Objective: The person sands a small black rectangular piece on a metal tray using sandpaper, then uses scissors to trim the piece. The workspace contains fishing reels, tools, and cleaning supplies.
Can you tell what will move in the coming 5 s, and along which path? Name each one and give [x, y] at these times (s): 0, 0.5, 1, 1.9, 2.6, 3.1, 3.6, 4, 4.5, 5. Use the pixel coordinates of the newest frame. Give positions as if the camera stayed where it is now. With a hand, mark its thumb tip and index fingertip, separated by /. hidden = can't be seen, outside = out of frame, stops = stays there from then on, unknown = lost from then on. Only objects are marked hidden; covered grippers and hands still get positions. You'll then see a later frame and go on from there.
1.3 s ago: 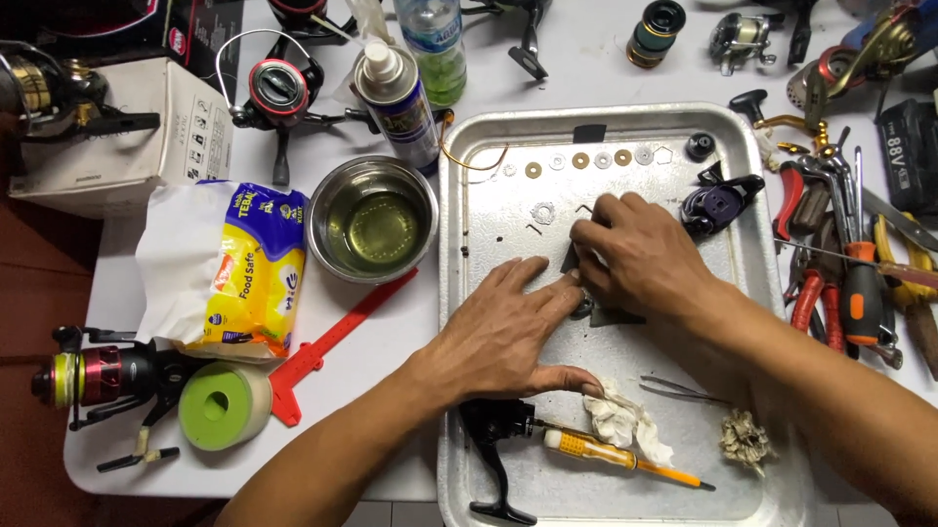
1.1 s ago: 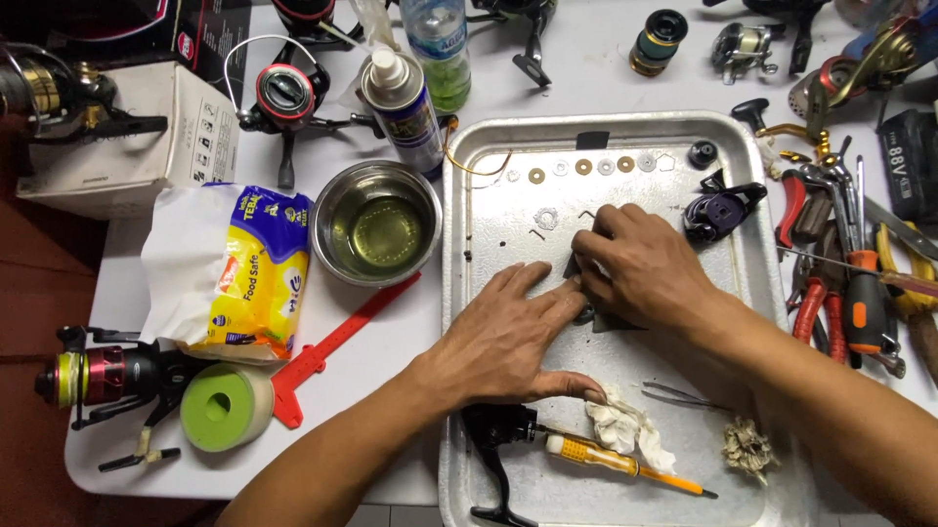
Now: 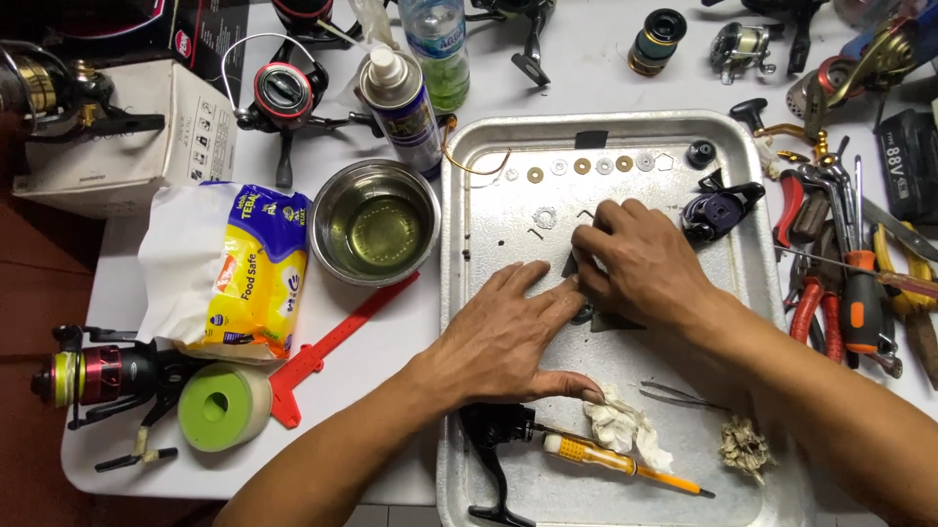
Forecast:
long dark sandpaper strip: [616, 321] [616, 321] [616, 321] [616, 321] [616, 321] [634, 324] [643, 308] [628, 307] [623, 305] [633, 296]
left hand: [602, 397]/[583, 303] [604, 399]/[580, 303] [601, 396]/[578, 304] [589, 380]/[577, 294] [598, 341]/[589, 302] [617, 313]/[612, 308] [615, 345]/[618, 324] [632, 391]/[634, 336] [636, 440]/[639, 342] [624, 434]/[628, 352]
right hand: [574, 255]/[589, 255] [575, 250]/[593, 250] [576, 248]/[592, 248] [701, 227]/[695, 255] [656, 266]/[653, 268] [687, 267]/[686, 269] [677, 302]/[690, 293] [647, 312]/[654, 302] [630, 307]/[642, 289] [644, 311]/[648, 288]

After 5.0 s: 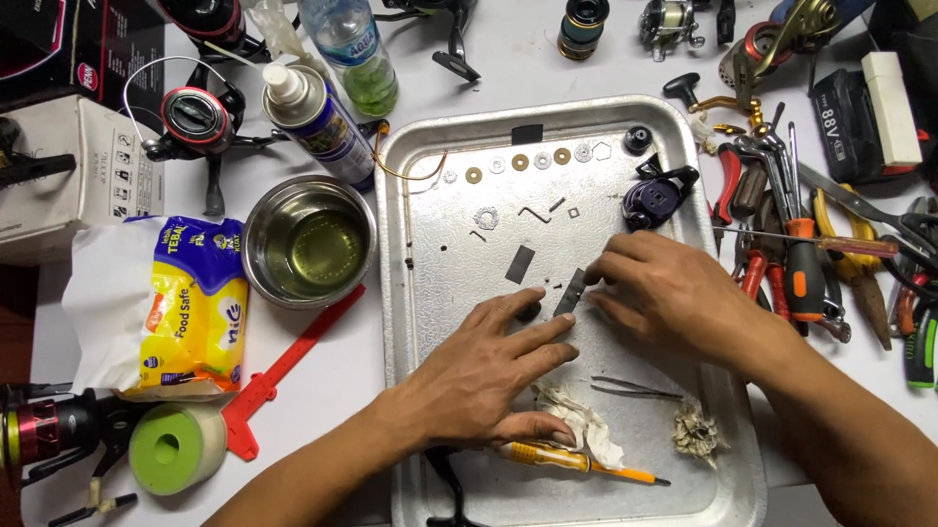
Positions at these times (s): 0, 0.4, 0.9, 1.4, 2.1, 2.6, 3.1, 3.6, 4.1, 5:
left hand: [567, 436]/[572, 349] [571, 438]/[579, 343] [572, 438]/[580, 332] [571, 438]/[579, 330] [562, 403]/[562, 305] [554, 397]/[587, 289] [538, 396]/[584, 303] [542, 394]/[586, 305] [544, 396]/[588, 305] [539, 402]/[583, 320]
right hand: [590, 303]/[593, 279] [582, 293]/[589, 281] [584, 288]/[591, 282] [584, 285]/[593, 277] [588, 294]/[590, 281] [589, 288]/[604, 282] [584, 293]/[590, 283] [586, 291]/[592, 283] [590, 278]/[597, 270] [587, 300]/[591, 287]

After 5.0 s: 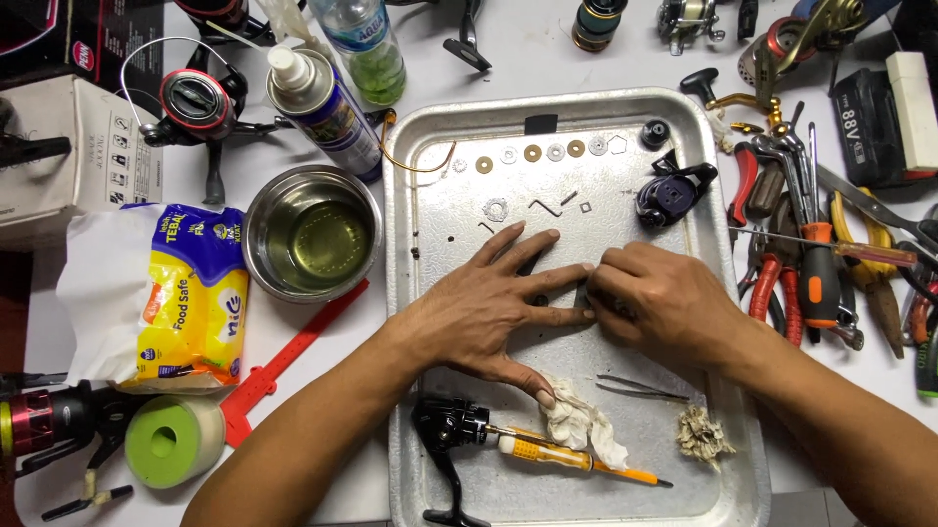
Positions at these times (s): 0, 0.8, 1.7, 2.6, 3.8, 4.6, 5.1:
right hand: [596, 300]/[601, 287] [596, 296]/[607, 286] [595, 288]/[599, 278] [594, 290]/[600, 281] [599, 290]/[602, 272] [651, 300]/[644, 301] [665, 303]/[647, 315]

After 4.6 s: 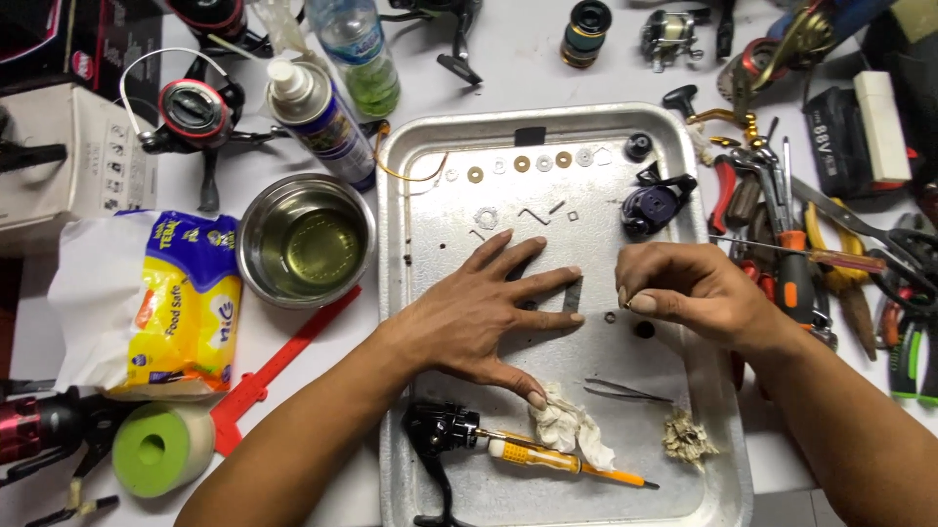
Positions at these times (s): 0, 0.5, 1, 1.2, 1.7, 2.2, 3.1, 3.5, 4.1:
right hand: [635, 303]/[628, 304] [647, 306]/[631, 317] [593, 296]/[601, 281] [589, 294]/[592, 283] [589, 307]/[584, 285] [582, 310]/[586, 295] [581, 310]/[588, 300] [581, 299]/[591, 288] [582, 297]/[595, 287]

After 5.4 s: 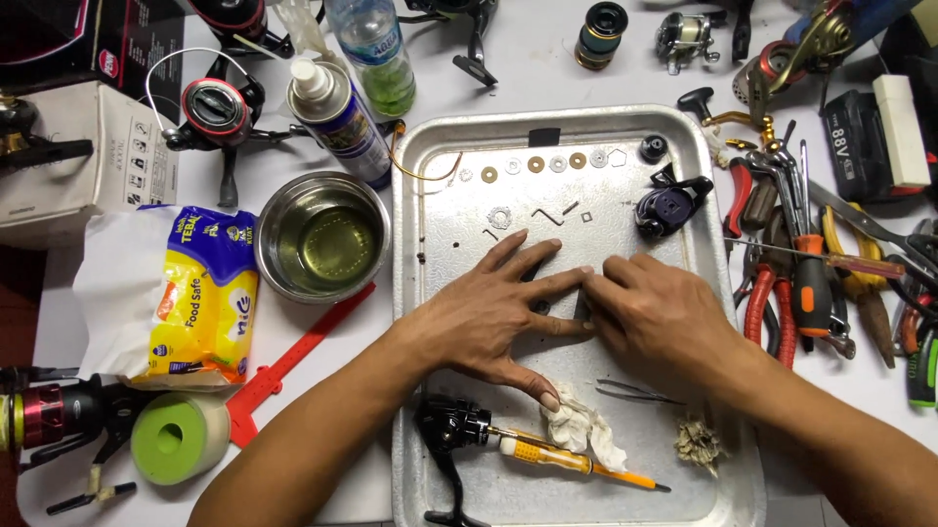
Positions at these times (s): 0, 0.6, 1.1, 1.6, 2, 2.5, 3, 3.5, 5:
right hand: [594, 312]/[596, 285] [593, 301]/[599, 288] [593, 309]/[595, 290] [593, 309]/[601, 298] [592, 314]/[601, 298] [592, 305]/[595, 287] [588, 306]/[598, 295] [593, 299]/[597, 287] [606, 297]/[616, 284]

